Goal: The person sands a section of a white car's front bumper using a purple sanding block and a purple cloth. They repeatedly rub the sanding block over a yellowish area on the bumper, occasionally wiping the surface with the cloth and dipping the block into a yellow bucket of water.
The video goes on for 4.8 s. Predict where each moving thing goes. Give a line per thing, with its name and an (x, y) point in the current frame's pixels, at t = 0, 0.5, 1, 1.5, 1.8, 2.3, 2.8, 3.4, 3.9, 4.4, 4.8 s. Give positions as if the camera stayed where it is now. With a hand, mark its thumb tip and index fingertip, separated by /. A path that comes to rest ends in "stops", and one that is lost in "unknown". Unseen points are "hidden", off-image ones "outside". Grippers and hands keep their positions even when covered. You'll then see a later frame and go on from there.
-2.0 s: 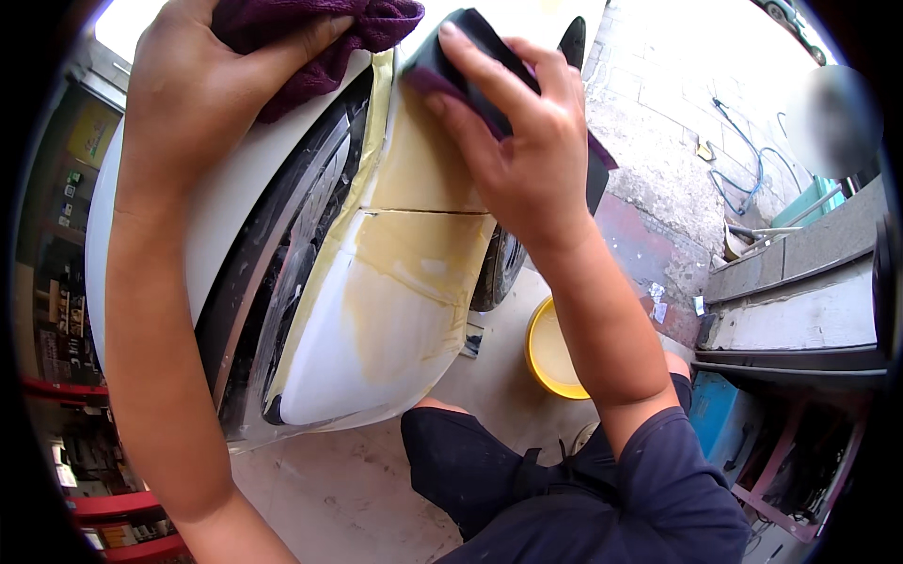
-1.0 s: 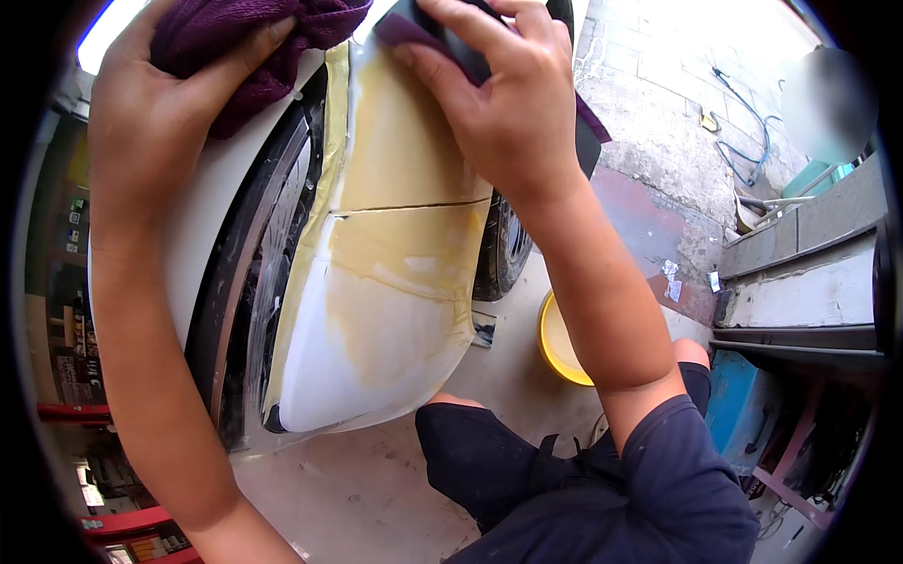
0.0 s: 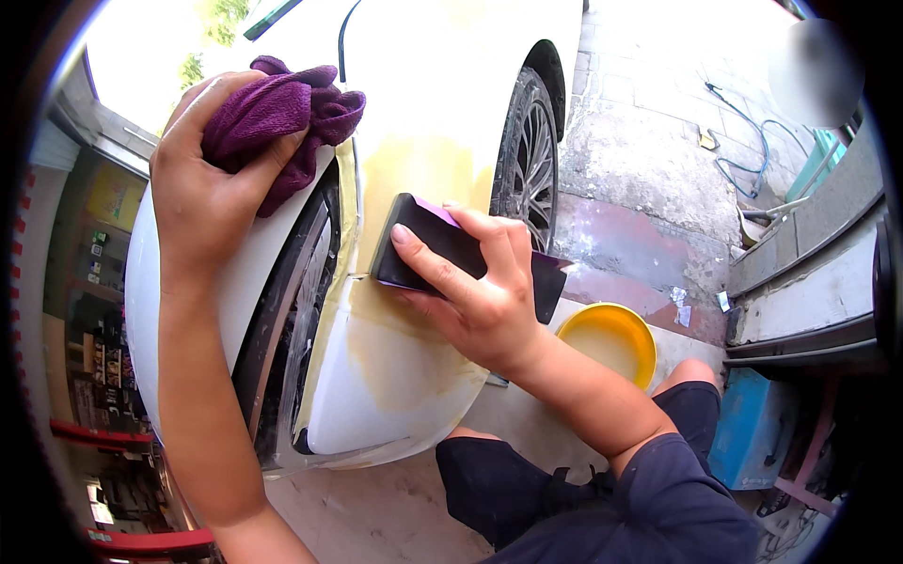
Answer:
black sanding block with purple sandpaper: (466, 261) (465, 232) (493, 139) (497, 131) (490, 188) (504, 155) (489, 178) (487, 260) (433, 257) (451, 341) (444, 287)
purple cloth: (279, 124) (272, 127) (256, 118) (250, 122) (250, 122) (249, 119) (259, 116) (276, 120) (270, 122) (265, 124) (274, 125)
left hand: (291, 127)/(268, 74) (280, 129)/(257, 79) (269, 122)/(249, 76) (260, 130)/(239, 87) (261, 132)/(239, 89) (257, 132)/(239, 87) (270, 131)/(257, 83) (284, 130)/(268, 77) (286, 134)/(265, 81) (278, 133)/(257, 82) (286, 131)/(265, 78)
right hand: (398, 280)/(394, 224) (391, 252)/(388, 194) (425, 120)/(443, 73) (432, 119)/(450, 74) (429, 182)/(450, 133) (445, 132)/(469, 86) (434, 169)/(456, 113) (437, 290)/(433, 246) (380, 298)/(354, 260) (389, 361)/(374, 337) (378, 310)/(369, 261)

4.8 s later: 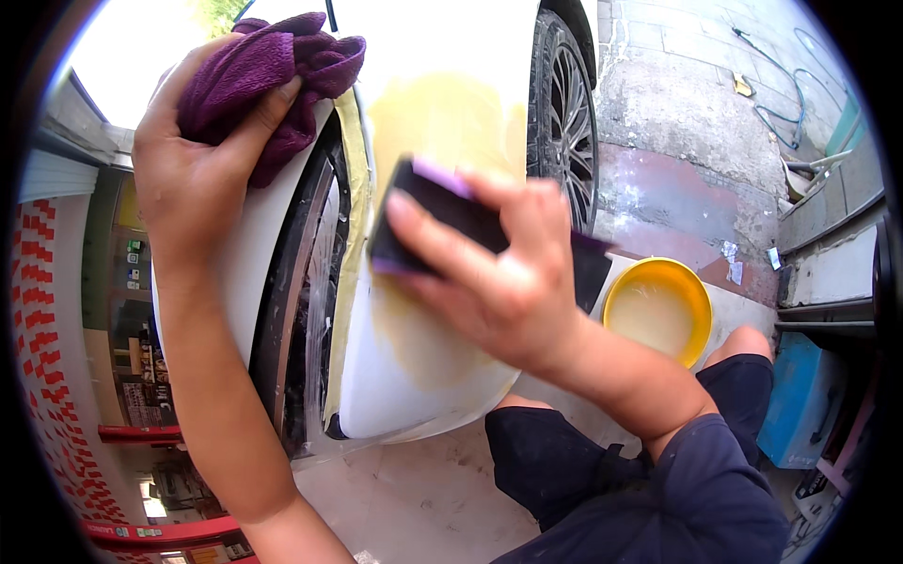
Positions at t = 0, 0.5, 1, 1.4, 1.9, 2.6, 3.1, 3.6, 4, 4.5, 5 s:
black sanding block with purple sandpaper: (487, 240) (496, 177) (496, 151) (512, 216) (529, 127) (532, 232) (532, 216) (508, 84) (510, 149) (509, 119) (527, 241)
purple cloth: (271, 85) (274, 78) (256, 85) (265, 84) (248, 88) (258, 86) (268, 84) (262, 84) (266, 84) (283, 68) (301, 72)
left hand: (284, 88)/(254, 41) (285, 76)/(258, 28) (277, 88)/(246, 41) (285, 86)/(258, 45) (261, 94)/(230, 47) (274, 94)/(247, 48) (282, 93)/(250, 42) (282, 89)/(248, 46) (285, 87)/(252, 42) (299, 64)/(265, 29) (314, 69)/(284, 31)
right hand: (412, 272)/(394, 216) (411, 210)/(394, 150) (424, 160)/(429, 93) (442, 233)/(446, 174) (447, 117)/(463, 56) (467, 253)/(487, 189) (465, 244)/(462, 182) (406, 61)/(414, 8) (418, 146)/(422, 88) (406, 102)/(418, 48) (470, 254)/(487, 202)

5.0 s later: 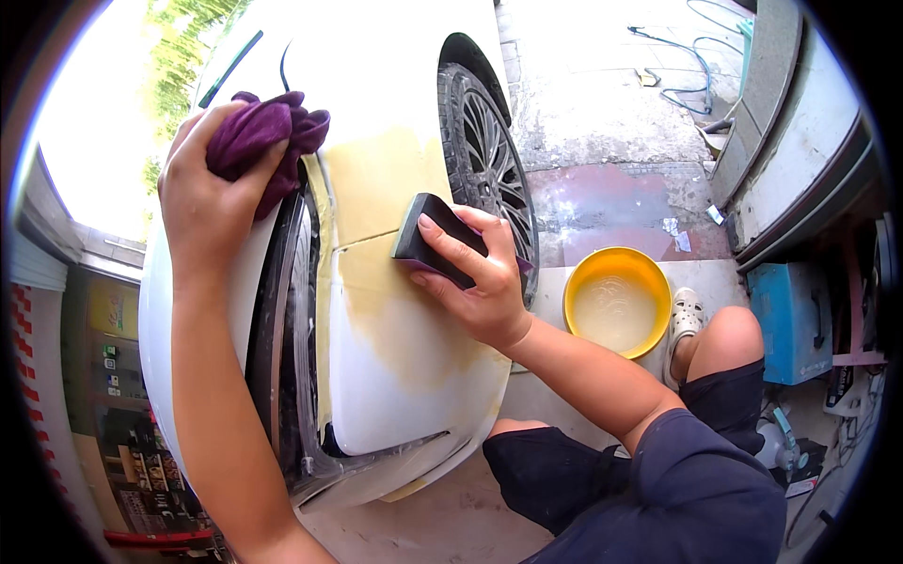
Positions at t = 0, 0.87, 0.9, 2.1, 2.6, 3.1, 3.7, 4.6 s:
black sanding block with purple sandpaper: (459, 250) (465, 255) (466, 265) (469, 254) (477, 252) (458, 216) (458, 219) (468, 245)
purple cloth: (265, 141) (233, 164) (233, 168) (236, 182) (240, 178) (240, 176) (233, 188) (237, 189)
left hand: (275, 138)/(251, 109) (234, 174)/(217, 131) (234, 173)/(219, 130) (238, 196)/(227, 146) (242, 193)/(230, 140) (245, 195)/(230, 141) (236, 205)/(222, 154) (241, 214)/(227, 158)
right hand: (416, 275)/(418, 223) (418, 274)/(431, 215) (423, 297)/(435, 237) (429, 286)/(431, 225) (444, 276)/(439, 227) (418, 218)/(399, 174) (415, 238)/(427, 178) (426, 267)/(435, 208)

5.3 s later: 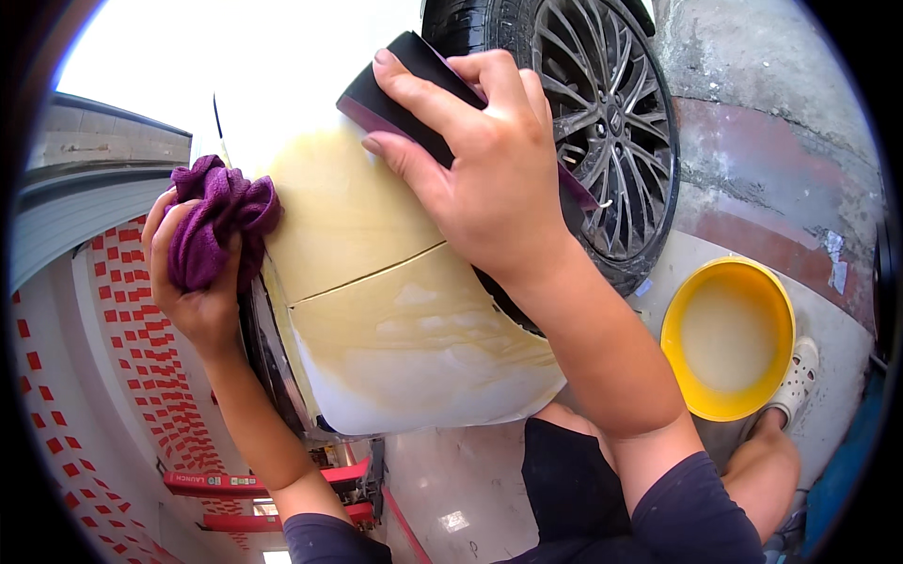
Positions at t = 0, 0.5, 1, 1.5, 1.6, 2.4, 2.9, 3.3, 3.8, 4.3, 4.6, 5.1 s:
black sanding block with purple sandpaper: (466, 137) (507, 330) (494, 296) (493, 308) (475, 280) (509, 339) (496, 314) (499, 323) (512, 327) (512, 318) (509, 327) (492, 266)
purple cloth: (220, 220) (218, 220) (218, 220) (221, 219) (218, 220) (220, 218) (236, 233) (241, 236) (236, 240) (229, 239) (233, 239) (225, 241)
left hand: (233, 231)/(193, 201) (233, 233)/(194, 204) (228, 230)/(194, 202) (234, 227)/(192, 198) (230, 228)/(191, 200) (225, 226)/(190, 201) (242, 244)/(208, 217) (247, 244)/(210, 218) (241, 248)/(205, 222) (233, 248)/(198, 221) (236, 249)/(201, 221) (229, 251)/(195, 226)
right hand: (384, 144)/(384, 73) (459, 354)/(462, 320) (445, 322)/(447, 270) (449, 332)/(450, 288) (431, 306)/(428, 250) (469, 353)/(482, 326) (449, 330)/(462, 290) (453, 338)/(463, 300) (468, 342)/(482, 306) (470, 337)/(485, 301) (462, 345)/(475, 303) (436, 284)/(451, 226)

